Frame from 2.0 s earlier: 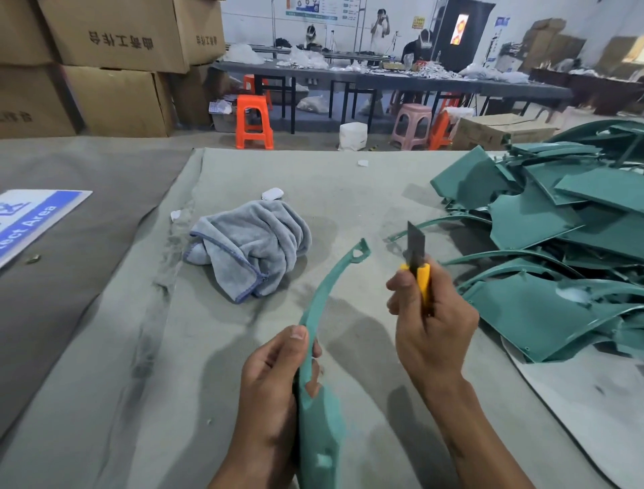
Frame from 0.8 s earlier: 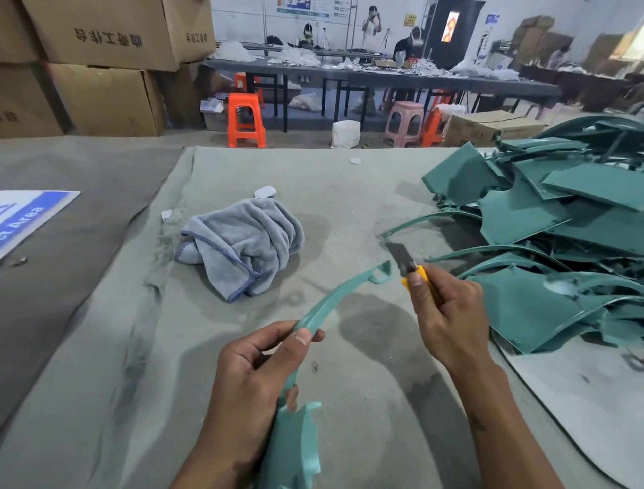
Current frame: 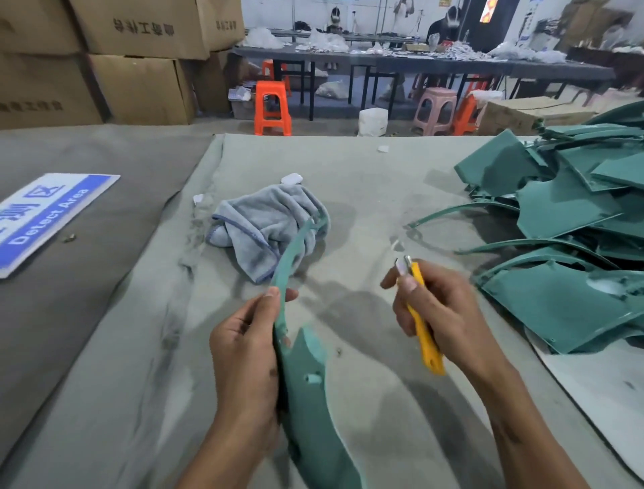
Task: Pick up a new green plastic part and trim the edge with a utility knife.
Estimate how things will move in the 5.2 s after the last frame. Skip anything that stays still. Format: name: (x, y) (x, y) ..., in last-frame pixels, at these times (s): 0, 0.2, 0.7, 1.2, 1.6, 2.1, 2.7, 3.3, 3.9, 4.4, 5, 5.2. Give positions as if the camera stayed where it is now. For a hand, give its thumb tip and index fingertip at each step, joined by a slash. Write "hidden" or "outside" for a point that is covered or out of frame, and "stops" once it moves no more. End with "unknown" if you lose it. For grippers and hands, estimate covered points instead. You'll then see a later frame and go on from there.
green plastic part with curved arm: (307, 388) (299, 368) (338, 283) (316, 267) (327, 277) (312, 274) (324, 282) (327, 285) (318, 275) (309, 270) (306, 274) (297, 269)
yellow utility knife: (423, 318) (354, 375) (406, 307) (348, 316) (351, 326) (385, 291) (381, 279) (392, 279) (377, 299) (363, 321) (345, 343) (345, 337)
left hand: (274, 289)/(292, 293) (226, 284)/(249, 289) (297, 290)/(282, 260) (354, 351)/(344, 296) (321, 305)/(328, 302) (294, 296)/(303, 283) (305, 304)/(314, 296) (307, 308)/(317, 299) (306, 296)/(314, 285) (301, 293)/(308, 278) (297, 298)/(308, 293) (289, 294)/(296, 277)
right hand: (405, 269)/(393, 292) (338, 384)/(298, 374) (369, 293)/(386, 295) (311, 307)/(319, 305) (316, 331)/(317, 318) (362, 270)/(364, 286) (365, 272)/(361, 268) (374, 268)/(380, 244) (370, 266)/(370, 234) (361, 273)/(350, 250) (340, 281)/(318, 282) (339, 277)/(323, 270)

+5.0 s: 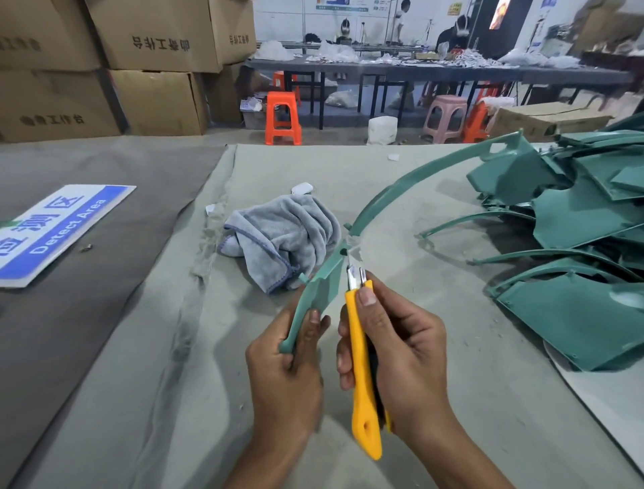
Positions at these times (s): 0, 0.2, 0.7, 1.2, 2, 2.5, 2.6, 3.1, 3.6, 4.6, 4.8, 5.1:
green plastic part with curved arm: (322, 285) (313, 281) (327, 288) (334, 294) (338, 296) (344, 275) (345, 275) (310, 270) (293, 277) (295, 267) (307, 267) (273, 282)
yellow utility knife: (362, 358) (362, 351) (381, 322) (388, 296) (385, 295) (356, 336) (365, 333) (374, 329) (373, 343) (366, 340) (383, 335) (377, 330)
left hand: (313, 310)/(324, 305) (304, 305)/(311, 289) (315, 307)/(328, 294) (322, 312)/(331, 291) (326, 315)/(339, 302) (331, 338)/(327, 292) (325, 341)/(328, 286) (309, 302)/(322, 305) (282, 298)/(292, 310) (298, 292)/(315, 307) (303, 300)/(316, 306) (267, 293)/(270, 291)
right hand: (358, 294)/(334, 295) (356, 290)/(339, 282) (380, 289)/(373, 261) (389, 287)/(384, 267) (388, 287)/(383, 265) (316, 324)/(347, 350) (336, 315)/(359, 348) (346, 304)/(362, 342) (350, 331)/(357, 358) (336, 318)/(343, 338) (346, 322)/(365, 341) (342, 323)/(353, 335)

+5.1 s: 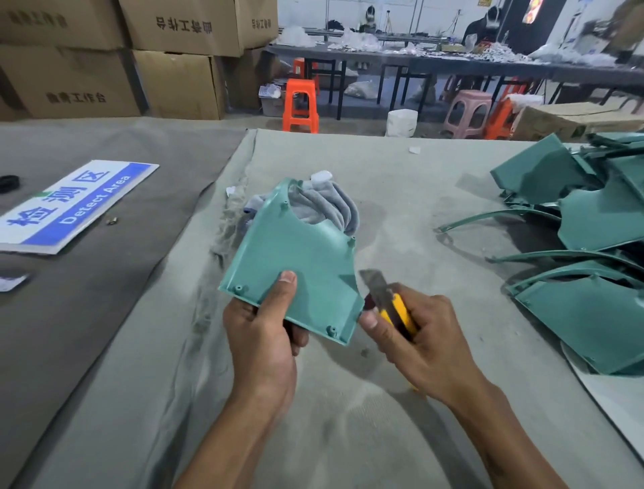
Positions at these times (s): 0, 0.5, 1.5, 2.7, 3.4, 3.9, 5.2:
green plastic part with curved arm: (297, 262) (296, 261) (348, 284) (294, 269) (314, 289) (326, 294) (343, 263)
yellow utility knife: (397, 316) (405, 318) (452, 305) (384, 344) (414, 309) (451, 310) (474, 343)
left hand: (290, 272)/(294, 270) (288, 273)/(285, 273) (306, 283)/(317, 272) (255, 261)/(254, 255) (280, 274)/(263, 251) (287, 278)/(273, 254) (353, 296)/(366, 274)
right hand: (363, 306)/(371, 319) (366, 323)/(395, 343) (429, 267)/(421, 266) (347, 335)/(380, 360) (386, 298)/(406, 333) (426, 266)/(438, 310) (346, 320)/(344, 263)

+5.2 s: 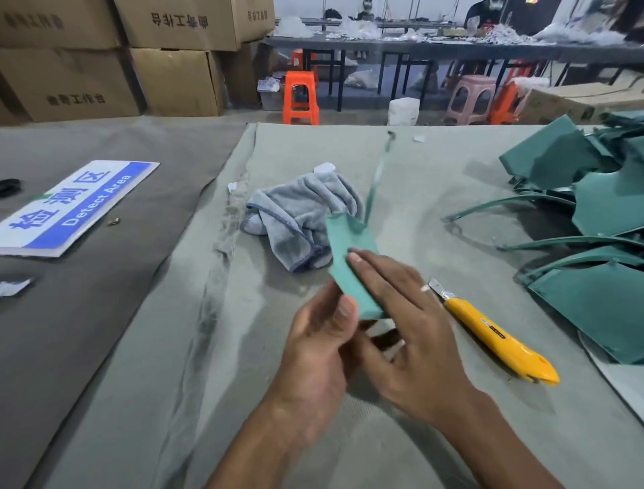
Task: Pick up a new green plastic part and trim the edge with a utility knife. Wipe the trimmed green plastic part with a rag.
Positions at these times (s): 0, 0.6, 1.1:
green plastic part with curved arm: (352, 257) (262, 246) (271, 248)
gray-blue rag: (299, 217) (299, 217) (286, 181)
left hand: (364, 292)/(376, 268) (265, 272)/(266, 260) (256, 267)/(269, 256)
right hand: (357, 316)/(353, 257) (344, 240)/(362, 195) (307, 193)/(324, 184)

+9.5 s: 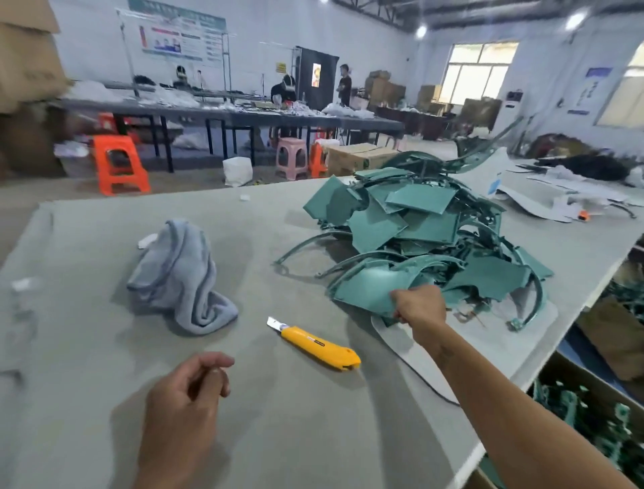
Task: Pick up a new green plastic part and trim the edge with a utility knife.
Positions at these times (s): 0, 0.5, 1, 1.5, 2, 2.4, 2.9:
yellow utility knife: (317, 346) (317, 346) (296, 338) (302, 290) (253, 303) (255, 295) (260, 311)
green plastic part with curved arm: (370, 287) (258, 306) (171, 320) (191, 330) (193, 336) (156, 339) (183, 349)
left hand: (221, 371)/(233, 361) (270, 401)/(256, 334) (168, 355)/(159, 344) (184, 357)/(165, 333) (184, 345)/(172, 333) (177, 355)/(181, 338) (192, 370)/(198, 354)
right hand: (395, 296)/(398, 309) (254, 343)/(270, 341) (297, 354)/(301, 326) (288, 284)/(295, 302) (215, 315)/(229, 319) (241, 294)/(248, 296) (263, 306)/(258, 308)

